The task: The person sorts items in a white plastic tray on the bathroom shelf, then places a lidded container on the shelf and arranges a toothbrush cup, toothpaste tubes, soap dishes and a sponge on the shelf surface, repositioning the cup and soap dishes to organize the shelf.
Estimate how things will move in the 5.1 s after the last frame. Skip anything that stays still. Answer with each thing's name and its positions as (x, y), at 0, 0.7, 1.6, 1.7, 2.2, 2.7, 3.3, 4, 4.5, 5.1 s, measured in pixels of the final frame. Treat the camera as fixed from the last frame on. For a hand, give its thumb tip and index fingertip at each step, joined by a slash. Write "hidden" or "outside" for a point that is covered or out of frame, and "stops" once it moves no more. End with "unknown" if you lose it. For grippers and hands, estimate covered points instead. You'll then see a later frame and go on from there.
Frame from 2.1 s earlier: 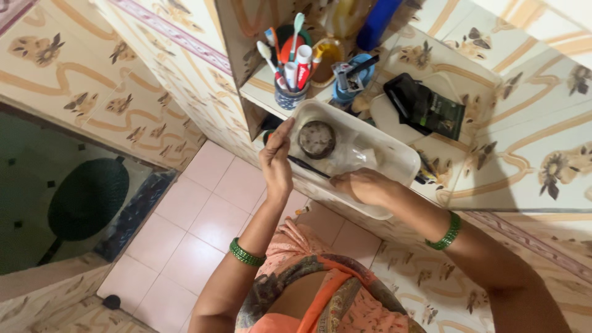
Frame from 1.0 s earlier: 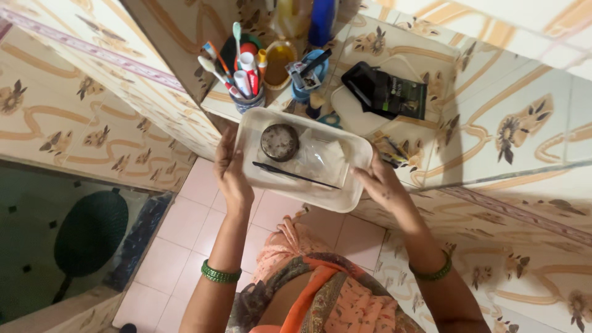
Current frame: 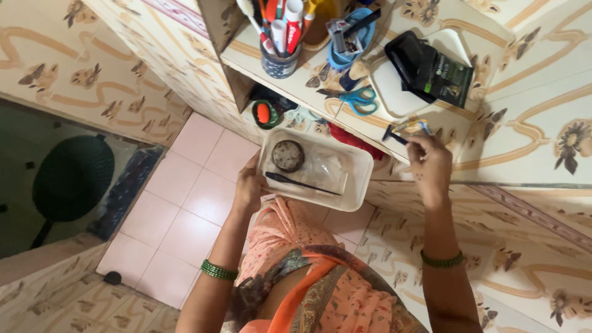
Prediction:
white plastic container: (314, 169) (336, 162) (330, 159) (332, 158) (331, 156) (334, 159) (338, 165) (341, 165) (335, 159) (333, 154)
black hair dye brush: (299, 183) (315, 181) (308, 173) (308, 173) (309, 171) (312, 173) (317, 177) (318, 176) (312, 174) (301, 167)
black razor: (399, 138) (399, 138) (357, 140) (333, 148) (326, 144) (327, 150) (347, 154) (348, 153) (329, 145) (335, 144)
small blue and yellow packet: (418, 127) (418, 127) (418, 127) (418, 127) (418, 127) (418, 127) (418, 129) (412, 133) (323, 166) (320, 162)
left hand: (265, 184)/(267, 148) (284, 171)/(288, 138) (280, 171)/(284, 137) (281, 172)/(285, 138) (282, 173)/(286, 138) (284, 172)/(290, 138) (288, 172)/(296, 136) (288, 168)/(296, 134) (285, 161)/(285, 134) (281, 157)/(280, 132)
right hand: (407, 146)/(409, 139) (402, 144)/(403, 134) (361, 152)/(363, 142) (340, 160)/(340, 154) (339, 149)/(336, 149) (333, 149)/(334, 156) (418, 145)/(431, 118) (415, 135)/(413, 115) (332, 168)/(329, 159) (319, 178)/(321, 170)

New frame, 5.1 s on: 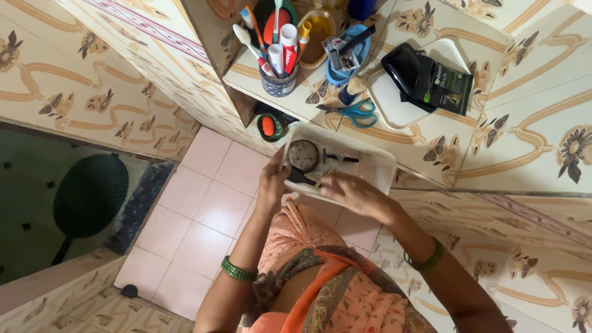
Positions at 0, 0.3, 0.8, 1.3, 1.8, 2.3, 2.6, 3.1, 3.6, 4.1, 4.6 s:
white plastic container: (339, 167) (334, 162) (334, 162) (327, 160) (328, 161) (328, 162) (328, 162) (333, 163) stops
black hair dye brush: (307, 180) (304, 179) (315, 177) (317, 184) (317, 185) (317, 186) (318, 183) (322, 184) stops
blue-handled scissors: (354, 112) (354, 112) (354, 112) (354, 112) (351, 110) (364, 124) (336, 166) (337, 156) (345, 165) stops
left hand: (287, 172)/(286, 147) (286, 159)/(273, 131) (296, 187)/(301, 184) (295, 186)/(304, 182) (292, 186)/(299, 185) (296, 193)/(299, 185) (293, 189)/(301, 184) (295, 191)/(302, 186) (297, 188)/(305, 185) (303, 195)/(305, 185) (301, 194)/(304, 186)
right hand: (325, 191)/(327, 183) (334, 204)/(321, 189) (335, 206)/(317, 185) (360, 151)/(361, 124) (360, 121)/(361, 110) (372, 137)/(379, 128) (348, 176)/(352, 170) (352, 164)/(354, 163) (371, 146)/(371, 139) (430, 84)/(434, 43) (432, 97)/(444, 63)

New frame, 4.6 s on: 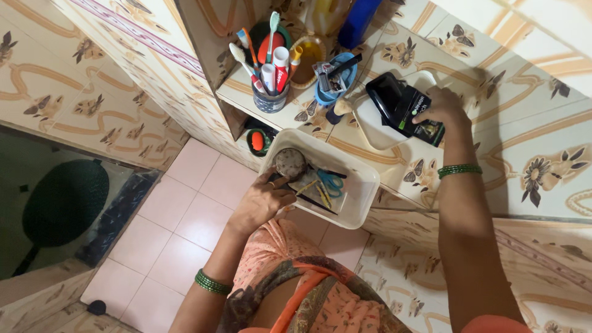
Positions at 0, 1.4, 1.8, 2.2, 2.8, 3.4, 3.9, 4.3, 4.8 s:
black and green hair dye sachet: (422, 118) (319, 187) (314, 187) (312, 181) (314, 183) (313, 183) (297, 196) (305, 198) (312, 200)
black plastic mixing tray: (389, 100) (389, 100) (389, 100) (389, 100) (386, 98) (408, 99) (301, 176) (303, 169) (310, 174)
right hand: (414, 123)/(425, 93) (331, 173)/(321, 165) (325, 178)/(322, 163) (316, 198)/(309, 180) (374, 126)/(405, 92) (404, 116)/(414, 107) (317, 194)/(316, 188) (318, 199)/(313, 179) (329, 179)/(331, 174)

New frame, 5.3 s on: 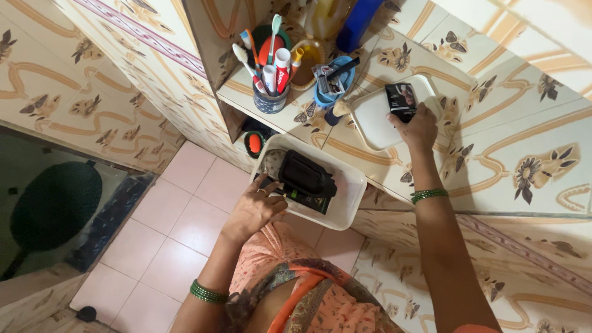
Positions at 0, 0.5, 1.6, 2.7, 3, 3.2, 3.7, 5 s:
white plastic container: (310, 181) (309, 181) (309, 181) (301, 186) (303, 189) (306, 190) (310, 188) (299, 190)
black plastic mixing tray: (305, 173) (304, 175) (295, 170) (286, 174) (287, 175) (289, 177) (298, 173) (286, 176)
small black sachet with portrait: (401, 100) (412, 98) (304, 180) (303, 190) stops
shaving brush with dark blue handle: (337, 112) (337, 112) (337, 112) (338, 110) (338, 110) (348, 103) (291, 187) (282, 213)
left hand: (283, 215)/(279, 206) (284, 221)/(279, 206) (281, 212)/(279, 206) (272, 218)/(273, 213) (272, 219)/(272, 216) (272, 220)/(275, 215) (274, 217)/(278, 214) (274, 222)/(272, 216)
right hand: (386, 115)/(419, 105) (400, 106)/(419, 94) (321, 188)/(313, 172) (331, 120)/(340, 112) (328, 121)/(342, 112) (336, 115)/(342, 111) (302, 203)/(308, 194) (362, 142)/(367, 138)

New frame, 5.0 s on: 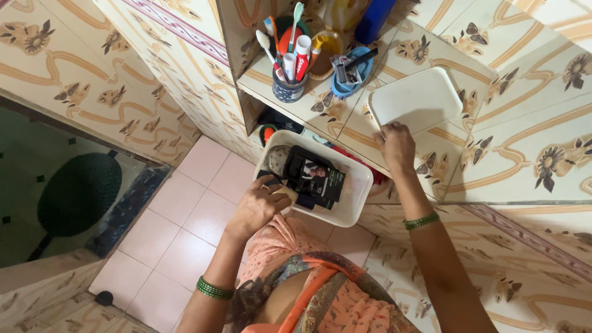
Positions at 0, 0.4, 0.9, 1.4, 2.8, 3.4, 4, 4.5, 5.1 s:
white plastic container: (314, 178) (319, 179) (355, 163) (392, 137) (406, 136) stops
white plastic lid: (415, 104) (418, 100) (486, 77) (467, 79) (415, 118) (411, 124) (408, 127) (411, 125) (413, 125)
black plastic mixing tray: (302, 163) (303, 161) (338, 150) (368, 128) hidden hidden hidden hidden hidden
small black sachet with portrait: (321, 177) (326, 178) (363, 170) (393, 148) hidden hidden hidden hidden hidden
shaving brush with dark blue handle: (298, 198) (300, 198) (333, 190) hidden hidden hidden hidden hidden hidden
left hand: (289, 208)/(287, 202) (286, 210)/(287, 204) (305, 189)/(316, 186) (348, 153)/(356, 154) (375, 134)/(352, 85) (367, 78)/(359, 75) (376, 63)/(363, 60) stops
right hand: (377, 134)/(382, 131) (403, 122)/(409, 117) (561, 108)/(567, 88) (508, 146)/(528, 124) (435, 188)/(455, 127) (476, 124)/(474, 116) (479, 100)/(476, 125) (475, 118)/(478, 111) (484, 122)/(477, 131)

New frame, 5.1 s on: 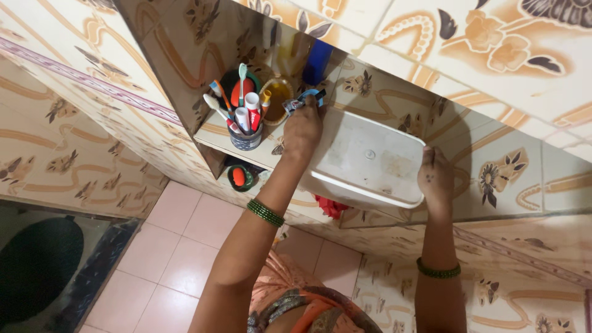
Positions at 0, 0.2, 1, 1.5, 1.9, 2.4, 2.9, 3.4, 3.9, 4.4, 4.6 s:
white plastic container: (364, 168) (365, 165) (382, 150) (403, 138) (419, 137) (429, 137) (431, 132) (433, 133) (420, 124) (426, 112) (427, 107)
white plastic lid: (368, 156) (370, 154) (385, 142) (407, 129) (424, 125) (438, 119) (440, 113) (441, 112) (426, 107) (434, 94) (434, 88)
left hand: (324, 103)/(311, 101) (321, 110)/(310, 101) (328, 130)/(331, 117) (360, 138)/(345, 122) (391, 138)/(375, 115) (416, 127)/(421, 103) (417, 120)/(428, 92) (429, 119)/(428, 91) (414, 119)/(414, 97) stops
right hand: (429, 147)/(425, 154) (429, 140)/(425, 145) (440, 129)/(440, 123) (389, 165)/(416, 143) (403, 171)/(416, 150) (434, 152)/(438, 120) (448, 125)/(450, 103) (448, 127)/(448, 105) (421, 138)/(423, 113) (413, 134)/(420, 115) (413, 133)/(426, 113)

